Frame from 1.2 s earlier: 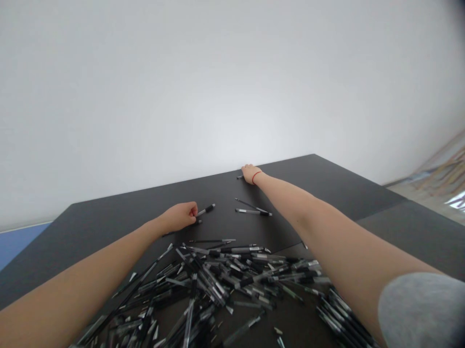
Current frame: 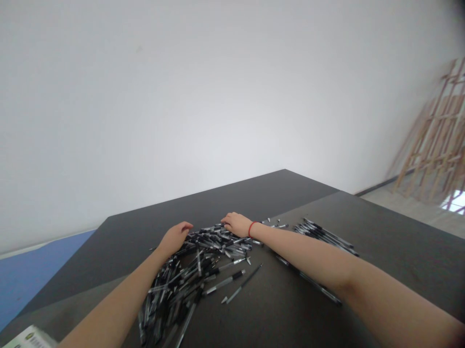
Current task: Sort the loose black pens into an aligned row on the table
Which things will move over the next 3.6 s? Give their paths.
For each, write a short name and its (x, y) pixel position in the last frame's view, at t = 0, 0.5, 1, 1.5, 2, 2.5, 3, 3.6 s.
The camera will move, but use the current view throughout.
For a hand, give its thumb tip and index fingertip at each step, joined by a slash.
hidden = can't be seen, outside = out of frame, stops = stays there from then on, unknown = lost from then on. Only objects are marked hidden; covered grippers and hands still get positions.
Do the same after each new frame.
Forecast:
clear pen with black grip: hidden hidden hidden hidden hidden hidden (200, 294) (238, 324)
left hand: (188, 229)/(193, 229) (187, 240)/(193, 238) (215, 261)/(222, 251) (242, 283)/(252, 277) (218, 263)/(226, 259) (204, 266)/(206, 274) (192, 302)/(188, 311) (231, 335)/(241, 333)
right hand: (225, 226)/(221, 224) (225, 226)/(222, 221) (223, 227)/(223, 223) (223, 228)/(221, 220) (224, 224)/(222, 218) (234, 266)/(230, 266) (248, 313)/(245, 315) (250, 293)/(244, 288)

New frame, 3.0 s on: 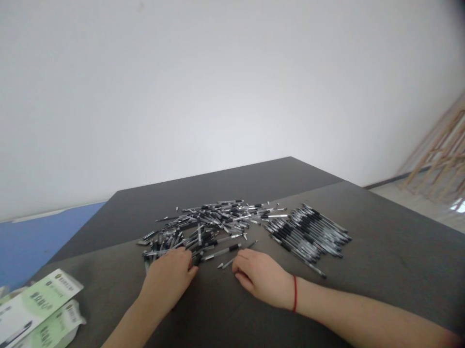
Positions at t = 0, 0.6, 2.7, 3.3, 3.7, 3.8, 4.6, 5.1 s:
clear pen with black grip: (199, 259) (230, 285) (221, 274) (220, 273) (220, 272) (220, 272) (219, 270) (218, 266)
left hand: (192, 264)/(188, 271) (224, 292)/(233, 291) (227, 275)/(231, 267) (227, 275)/(234, 271) (226, 273)/(233, 272) (226, 273)/(234, 271) (225, 271)/(231, 266) (221, 271)/(225, 265)
right hand: (240, 277)/(238, 278) (244, 261)/(238, 257) (267, 235)/(268, 237) (232, 261)/(235, 262) (236, 260)/(240, 260) (237, 261)/(239, 261) (248, 246)/(246, 244) (261, 233)/(257, 234)

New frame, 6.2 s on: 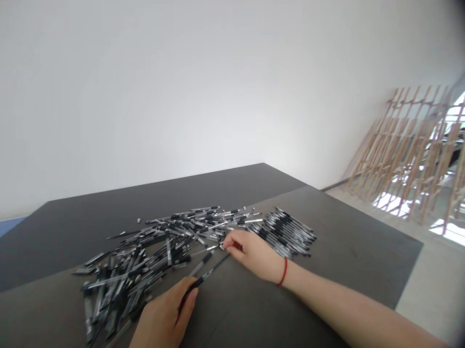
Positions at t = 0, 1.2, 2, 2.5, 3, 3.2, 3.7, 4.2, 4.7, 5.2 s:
clear pen with black grip: (193, 286) (190, 290) (196, 294) (197, 294) (198, 295) (198, 295) (198, 295) (199, 294) (202, 301) (202, 303)
thin black ink refill: (218, 264) (210, 273) hidden hidden hidden hidden hidden hidden hidden hidden
silver pen tip: (223, 246) (220, 265) (212, 283) (212, 284) (214, 286) (217, 284) (216, 284) (214, 286) (219, 291) (221, 291)
left hand: (195, 292)/(199, 284) (196, 291)/(202, 285) (198, 299)/(204, 290) (198, 299)/(204, 291) (199, 299)/(205, 291) (199, 300)/(205, 293) (199, 299)/(205, 291) (199, 300)/(205, 291) (202, 306)/(210, 296) (203, 305)/(211, 295)
right hand: (230, 248)/(226, 248) (223, 266)/(217, 267) (214, 282)/(217, 289) (215, 285)/(219, 288) (213, 290)/(218, 291) (215, 292)/(218, 289) (217, 288)/(219, 287) (215, 289)/(218, 288) (192, 267)/(192, 266) (180, 261)/(179, 257)

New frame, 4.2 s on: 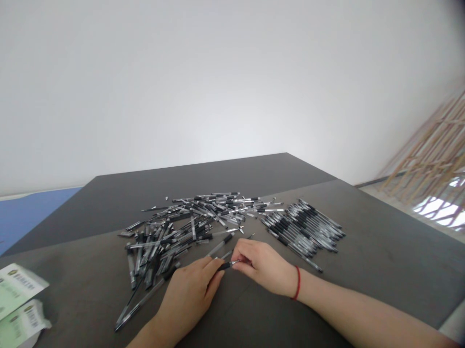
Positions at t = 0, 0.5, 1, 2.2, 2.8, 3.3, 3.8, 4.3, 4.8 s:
clear pen with black grip: (221, 268) (223, 274) (223, 276) (218, 269) (220, 272) (223, 271) (276, 266) (280, 238) (292, 253)
clear and black pen cap: hidden hidden (198, 233) (237, 262) (236, 266) (240, 259) (255, 240) (271, 228) hidden
left hand: (220, 273)/(225, 267) (222, 278)/(229, 272) (223, 278)/(231, 271) (219, 274)/(225, 267) (219, 275)/(220, 276) (224, 275)/(223, 278) (219, 269)/(218, 278) (212, 267)/(211, 275) (195, 257)/(198, 258)
right hand: (235, 266)/(238, 266) (214, 244)/(213, 243) (202, 237)/(201, 234) (237, 266)/(241, 264) (237, 268)/(241, 268) (228, 270)/(229, 263) (258, 248)/(257, 244) (281, 237)/(276, 229) (241, 256)/(236, 255)

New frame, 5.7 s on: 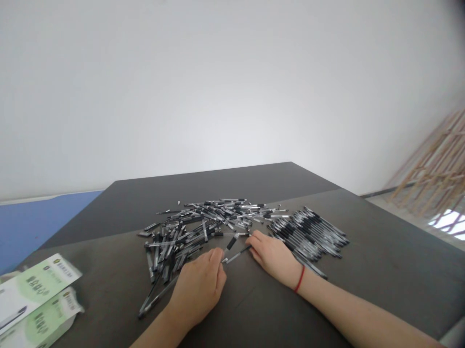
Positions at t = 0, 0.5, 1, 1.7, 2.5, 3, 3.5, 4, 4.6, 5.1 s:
clear pen with black grip: (226, 249) (224, 254) (221, 253) (222, 257) (222, 257) (225, 260) (220, 252) (214, 247) (216, 252) (223, 257)
thin black ink refill: (243, 250) (248, 253) (261, 242) (260, 241) (260, 243) (249, 252) (239, 241) (239, 240) (239, 238) (245, 245)
silver pen tip: (225, 260) (225, 260) (225, 260) (225, 260) (225, 260) (225, 260) (225, 260) (225, 259) (252, 256) (249, 237)
left hand: (217, 264)/(221, 263) (221, 261)/(219, 269) (219, 258)/(219, 260) (220, 261)/(218, 264) (221, 262)/(218, 266) (224, 264)/(220, 270) (219, 257)/(215, 267) (214, 252)/(213, 259) (216, 256)/(212, 264) (221, 262)/(219, 271)
right hand: (251, 250)/(248, 250) (252, 250)/(252, 252) (264, 244)/(263, 245) (265, 241)/(264, 245) (264, 243)/(264, 246) (249, 257)/(248, 253) (260, 242)/(253, 233) (225, 265)/(223, 254) (253, 258)/(251, 256) (249, 238)/(250, 239)

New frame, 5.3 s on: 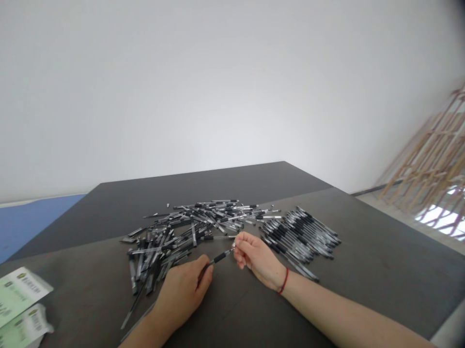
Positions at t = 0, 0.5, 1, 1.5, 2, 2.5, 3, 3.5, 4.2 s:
clear pen with black grip: (211, 262) (211, 263) (212, 266) (213, 267) (214, 269) (216, 272) (216, 271) (214, 269) (211, 266)
silver pen tip: (234, 246) (228, 252) (230, 260) (234, 259) (231, 262) (230, 267) (229, 267) (230, 262) (228, 257)
clear and black pen cap: hidden hidden hidden hidden hidden hidden hidden (241, 222) (239, 252)
left hand: (210, 267)/(207, 277) (210, 267)/(207, 276) (210, 271)/(207, 279) (212, 272)/(207, 279) (212, 274)/(208, 281) (216, 277)/(214, 281) (215, 276)/(214, 279) (214, 273)/(212, 277) (213, 269)/(211, 274)
right hand: (234, 240)/(238, 246) (228, 251)/(231, 254) (231, 258)/(233, 268) (233, 268)/(232, 264) (232, 264)/(235, 268) (230, 270)/(233, 271) (231, 268)/(235, 271) (242, 226)/(242, 225) (242, 252)/(238, 253)

